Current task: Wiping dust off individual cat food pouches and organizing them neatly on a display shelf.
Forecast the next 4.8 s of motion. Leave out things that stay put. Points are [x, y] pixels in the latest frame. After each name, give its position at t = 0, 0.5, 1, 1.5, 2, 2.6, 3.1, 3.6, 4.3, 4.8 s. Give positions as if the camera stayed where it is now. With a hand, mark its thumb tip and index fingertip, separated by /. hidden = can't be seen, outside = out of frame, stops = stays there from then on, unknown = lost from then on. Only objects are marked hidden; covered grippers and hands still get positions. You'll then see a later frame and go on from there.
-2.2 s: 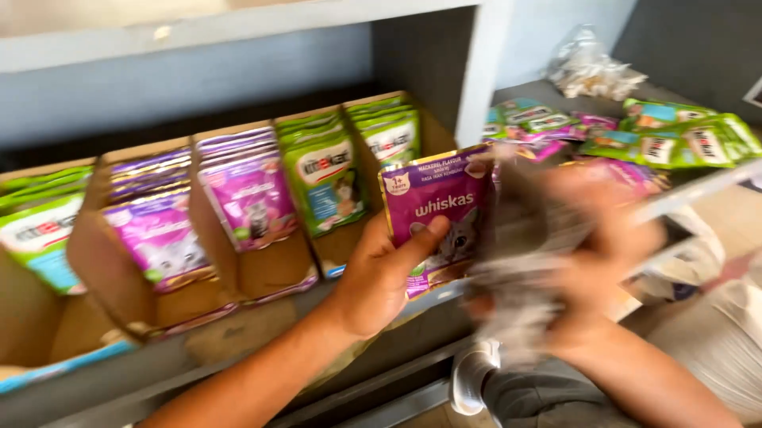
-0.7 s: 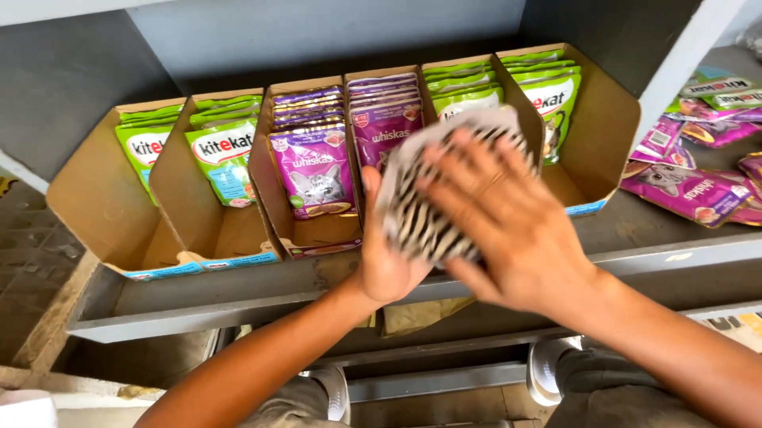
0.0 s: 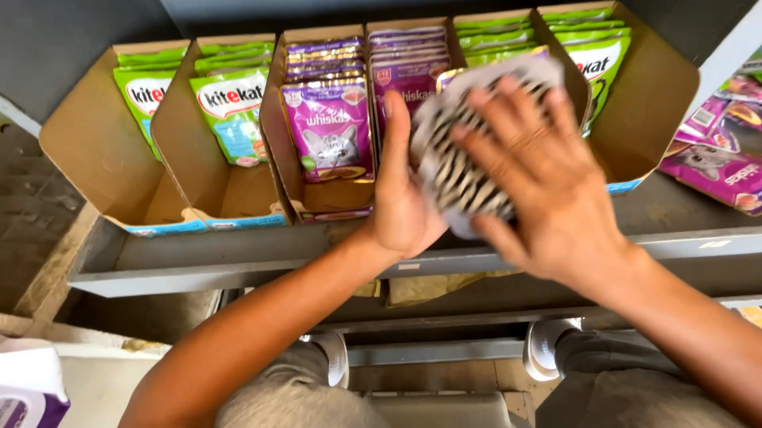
purple Whiskas cat food pouch: [494, 131] [505, 150] [500, 139] [508, 144] [478, 148] [488, 144] [487, 149] [481, 147] [481, 148] [500, 157]
black and white striped cloth: [486, 149] [511, 130] [488, 157] [516, 137] [475, 166] [487, 153] [495, 143] [478, 158] [475, 172] [512, 137]
left hand: [388, 106]/[490, 97] [388, 107]/[497, 87] [406, 105]/[501, 93] [398, 111]/[500, 101] [386, 115]/[473, 106] [384, 114]/[485, 99] [387, 112]/[484, 97] [383, 111]/[480, 100] [386, 115]/[486, 117] [398, 114]/[498, 98]
right hand: [465, 207]/[461, 127] [469, 196]/[473, 104] [468, 220]/[457, 133] [479, 208]/[477, 120] [460, 232]/[445, 150] [460, 214]/[454, 134] [462, 201]/[461, 123] [453, 206]/[454, 130] [455, 229]/[441, 150] [478, 195]/[481, 113]

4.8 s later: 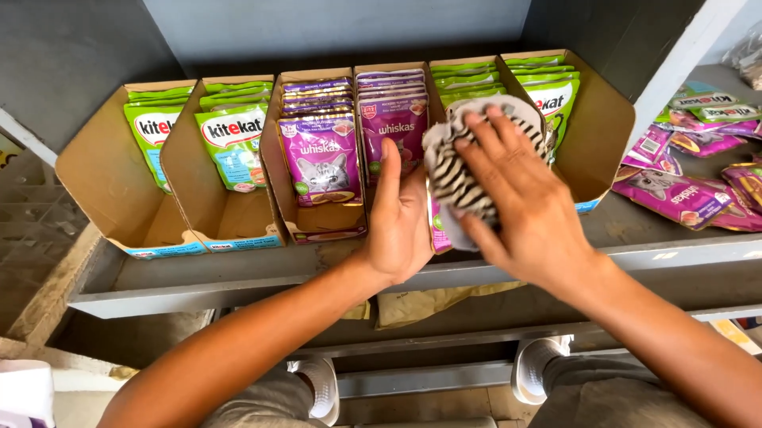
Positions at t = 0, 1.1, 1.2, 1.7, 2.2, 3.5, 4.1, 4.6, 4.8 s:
purple Whiskas cat food pouch: [474, 184] [459, 182] [463, 186] [464, 179] [467, 180] [456, 168] [445, 161] stops
black and white striped cloth: [482, 166] [458, 198] [461, 180] [463, 183] [482, 174] [478, 184] [479, 172] [465, 193] [463, 215]
left hand: [383, 147]/[470, 133] [377, 149]/[458, 149] [376, 150]/[461, 140] [374, 150]/[458, 146] [373, 154]/[463, 144] [371, 150]/[457, 144] [395, 146]/[458, 130] [404, 152]/[459, 150] [405, 150]/[463, 149]
right hand: [457, 218]/[455, 147] [443, 249]/[430, 175] [448, 234]/[439, 162] [445, 232]/[439, 161] [450, 219]/[460, 150] [457, 240]/[453, 169] [460, 234]/[455, 162] [461, 254]/[438, 187] [459, 266]/[437, 200]

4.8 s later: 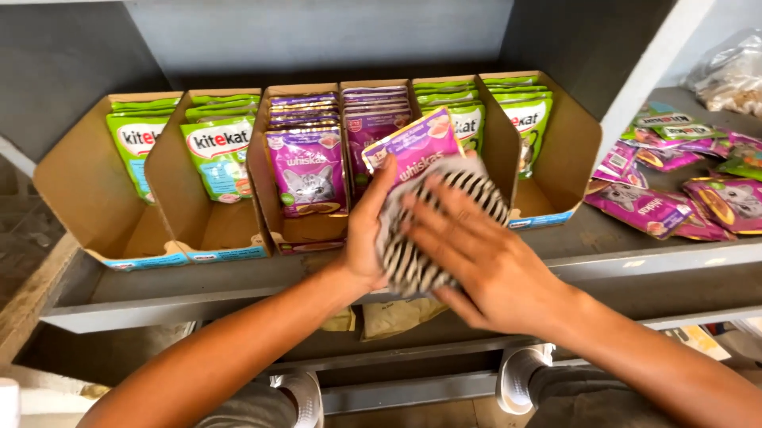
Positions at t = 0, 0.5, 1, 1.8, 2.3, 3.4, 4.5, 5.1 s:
purple Whiskas cat food pouch: [426, 177] [410, 170] [399, 163] [396, 165] [393, 165] [402, 163] [404, 164] [433, 182]
black and white striped cloth: [441, 226] [457, 203] [436, 236] [453, 236] [467, 220] [447, 244] [444, 214] [440, 204]
left hand: [384, 164]/[439, 163] [376, 164]/[416, 150] [361, 158]/[421, 143] [361, 155]/[427, 128] [363, 159]/[426, 129] [361, 160]/[411, 141] [354, 156]/[411, 142] [348, 167]/[436, 165]
right hand: [438, 276]/[416, 212] [449, 262]/[429, 195] [440, 291]/[412, 228] [446, 290]/[431, 224] [451, 279]/[443, 214] [449, 295]/[424, 231] [464, 261]/[437, 205] [418, 258]/[412, 189]

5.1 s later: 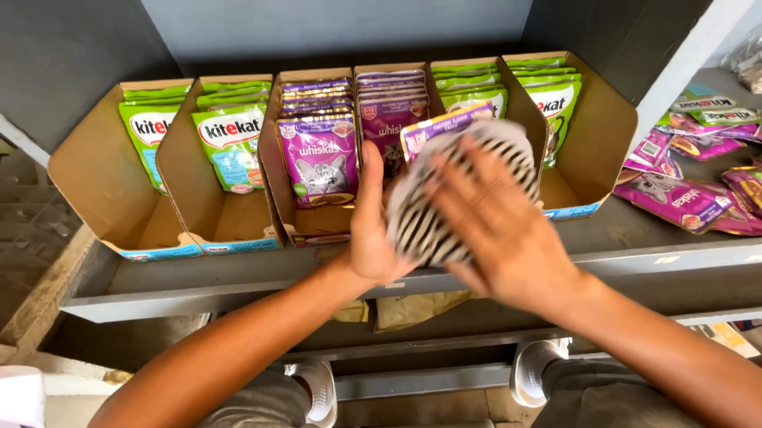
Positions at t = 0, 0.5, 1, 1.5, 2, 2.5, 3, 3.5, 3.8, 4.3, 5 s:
purple Whiskas cat food pouch: [456, 170] [468, 191] [458, 176] [460, 164] [486, 159] [543, 137] [472, 164] [476, 188] [468, 184] [470, 150] [474, 160]
black and white striped cloth: [462, 194] [471, 175] [446, 206] [464, 194] [509, 204] [583, 185] [578, 168] [473, 190] [476, 185] [445, 201] [450, 195]
left hand: [364, 153]/[459, 152] [372, 157]/[468, 148] [362, 154]/[461, 155] [359, 150]/[472, 137] [462, 141]/[497, 84] [541, 167]/[542, 70] [439, 194]/[438, 145] [376, 218]/[420, 167] [367, 211]/[430, 178] [359, 201]/[414, 151] [370, 190]/[453, 157]
right hand: [437, 250]/[433, 177] [439, 232]/[441, 157] [427, 266]/[416, 195] [438, 253]/[438, 179] [472, 229]/[499, 142] [563, 189]/[564, 175] [556, 183]/[557, 171] [449, 252]/[450, 180] [450, 244]/[450, 175] [430, 260]/[425, 192] [427, 249]/[426, 176]

